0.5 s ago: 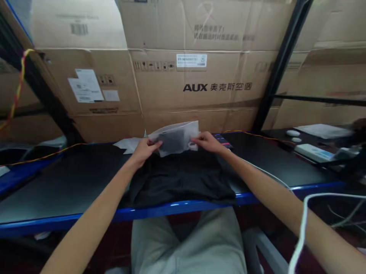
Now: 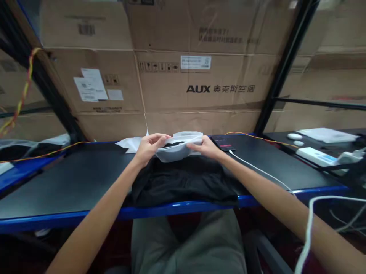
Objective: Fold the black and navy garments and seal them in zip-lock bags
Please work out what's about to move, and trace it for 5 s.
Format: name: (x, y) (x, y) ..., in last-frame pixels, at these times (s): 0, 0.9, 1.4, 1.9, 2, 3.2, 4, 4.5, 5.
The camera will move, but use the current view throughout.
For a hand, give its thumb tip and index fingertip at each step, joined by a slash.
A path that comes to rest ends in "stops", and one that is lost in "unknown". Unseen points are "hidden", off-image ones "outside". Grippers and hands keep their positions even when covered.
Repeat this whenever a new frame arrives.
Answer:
frosted zip-lock bag containing a dark garment: (178, 150) (181, 153) (181, 153) (181, 153) (181, 154) (180, 154) (180, 155) (180, 153) (179, 141)
left hand: (169, 138)/(170, 138) (174, 144)/(173, 143) (175, 144)/(173, 143) (174, 142)/(172, 143) (174, 142)/(172, 143) (173, 144)/(172, 143) (172, 143)/(170, 144) (170, 141)/(169, 143) (175, 148)/(172, 145)
right hand: (187, 145)/(185, 146) (186, 144)/(185, 143) (185, 142)/(185, 141) (185, 141)/(184, 141) (185, 142)/(184, 141) (185, 142)/(185, 142) (187, 144)/(185, 141) (187, 139)/(187, 141) (195, 128)/(199, 127)

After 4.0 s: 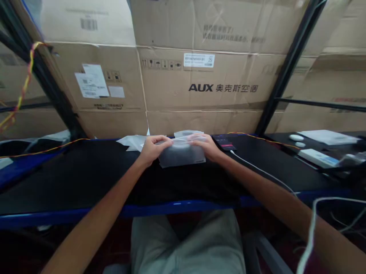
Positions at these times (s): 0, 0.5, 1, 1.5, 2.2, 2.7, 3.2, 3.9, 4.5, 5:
frosted zip-lock bag containing a dark garment: (182, 154) (182, 152) (181, 140) (191, 124) (176, 137) (189, 134) stops
black shorts: (185, 182) (185, 182) (185, 182) (185, 182) (185, 182) (185, 182) (185, 182) (187, 175) (177, 180) (165, 187)
left hand: (174, 142)/(173, 143) (173, 140)/(172, 141) (177, 147)/(174, 143) (186, 158)/(188, 138) (166, 136)/(159, 134) (175, 155)/(173, 153) (171, 161)/(176, 149) (167, 155)/(166, 151) (166, 156)/(168, 152) (164, 157)/(165, 156)
right hand: (190, 143)/(188, 140) (189, 138)/(190, 140) (198, 127)/(202, 126) (186, 144)/(183, 135) (189, 142)/(191, 139) (200, 137)/(201, 135) (206, 133)/(204, 126) (202, 152)/(195, 147) (201, 153)/(195, 150) (200, 155)/(194, 152)

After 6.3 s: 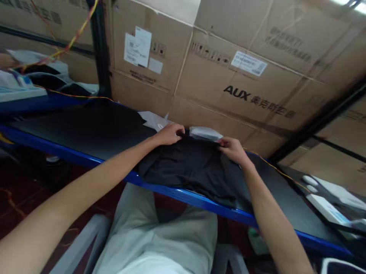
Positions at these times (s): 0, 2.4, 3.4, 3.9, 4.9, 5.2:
black shorts: (190, 166) (190, 161) (183, 156) (182, 153) (198, 155) (196, 152)
left hand: (179, 138)/(184, 137) (166, 151)/(159, 148) (167, 144)/(163, 133) (173, 145)/(170, 138) (201, 157)/(209, 145) (207, 146)/(210, 137)
right hand: (219, 148)/(216, 145) (215, 166)/(209, 161) (196, 160)/(193, 159) (197, 161)/(194, 159) (203, 160)/(198, 159) (205, 159)/(201, 158)

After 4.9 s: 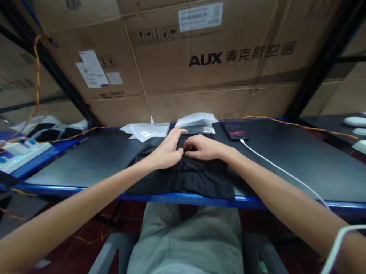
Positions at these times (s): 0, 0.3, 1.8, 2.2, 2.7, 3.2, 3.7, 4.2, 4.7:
black shorts: (179, 150) (174, 149) (179, 149) (179, 146) (187, 157) (179, 163) (182, 157) (189, 153) (189, 150)
frosted zip-lock bag with logo: (144, 131) (144, 131) (144, 131) (144, 131) (144, 131) (141, 129) (151, 116) (162, 155) (165, 159)
left hand: (182, 152)/(189, 135) (180, 139)/(185, 126) (175, 156)/(171, 146) (170, 152)/(171, 136) (181, 180)/(190, 163) (153, 142)/(159, 139) (127, 107)/(130, 107) (162, 141)/(160, 130) (174, 158)/(171, 145)
right hand: (188, 153)/(184, 153) (190, 151)/(187, 152) (190, 139)/(189, 141) (187, 131)/(193, 141) (181, 159)/(175, 148) (178, 156)/(169, 152) (185, 170)/(174, 155) (192, 158)/(183, 147) (192, 150)/(180, 139)

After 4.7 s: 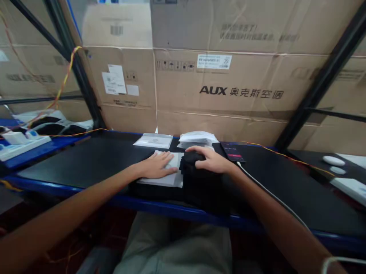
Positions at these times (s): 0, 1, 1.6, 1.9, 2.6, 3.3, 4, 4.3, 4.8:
black shorts: (193, 164) (195, 154) (192, 164) (194, 164) hidden hidden hidden hidden hidden
frosted zip-lock bag with logo: (165, 170) (172, 169) (185, 151) (189, 165) (188, 163) (192, 157) (179, 153) (182, 166) (181, 170)
left hand: (176, 170)/(174, 157) (185, 157)/(186, 160) (197, 166)/(198, 168) (196, 153)/(197, 154) (187, 144)/(184, 142) (187, 148)/(192, 150) (161, 122)/(160, 116) (183, 155)/(182, 145) (189, 169)/(188, 159)
right hand: (196, 165)/(185, 153) (198, 155)/(194, 143) (189, 152)/(185, 148) (193, 152)/(192, 148) (191, 161)/(187, 158) (197, 151)/(195, 152) (212, 133)/(213, 126) (194, 149)/(193, 143) (185, 163)/(182, 155)

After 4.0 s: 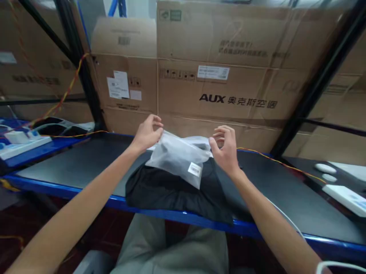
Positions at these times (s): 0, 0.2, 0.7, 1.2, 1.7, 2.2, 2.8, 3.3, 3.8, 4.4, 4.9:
frosted zip-lock bag with logo: (179, 158) (181, 170) (180, 174) (181, 174) (182, 174) (179, 143) (197, 139) (194, 137) stops
black shorts: (179, 194) (179, 194) (179, 194) (179, 194) (179, 194) (179, 194) (179, 194) (180, 186) (174, 180) (169, 182) (179, 181)
left hand: (163, 127)/(162, 121) (182, 159)/(182, 150) (187, 173)/(187, 164) (187, 175)/(187, 167) (189, 191)/(189, 167) (181, 130)/(181, 132) (194, 138)/(192, 139) (174, 160)/(173, 156) (168, 153)/(168, 150) (169, 175)/(165, 171) (161, 204)/(168, 184)
right hand: (210, 139)/(212, 133) (193, 153)/(192, 148) (184, 167)/(181, 160) (183, 169)/(179, 164) (183, 166)/(181, 164) (206, 140)/(198, 143) (207, 144)/(206, 145) (202, 166)/(200, 161) (208, 159)/(203, 157) (200, 191)/(197, 180) (205, 194)/(201, 183)

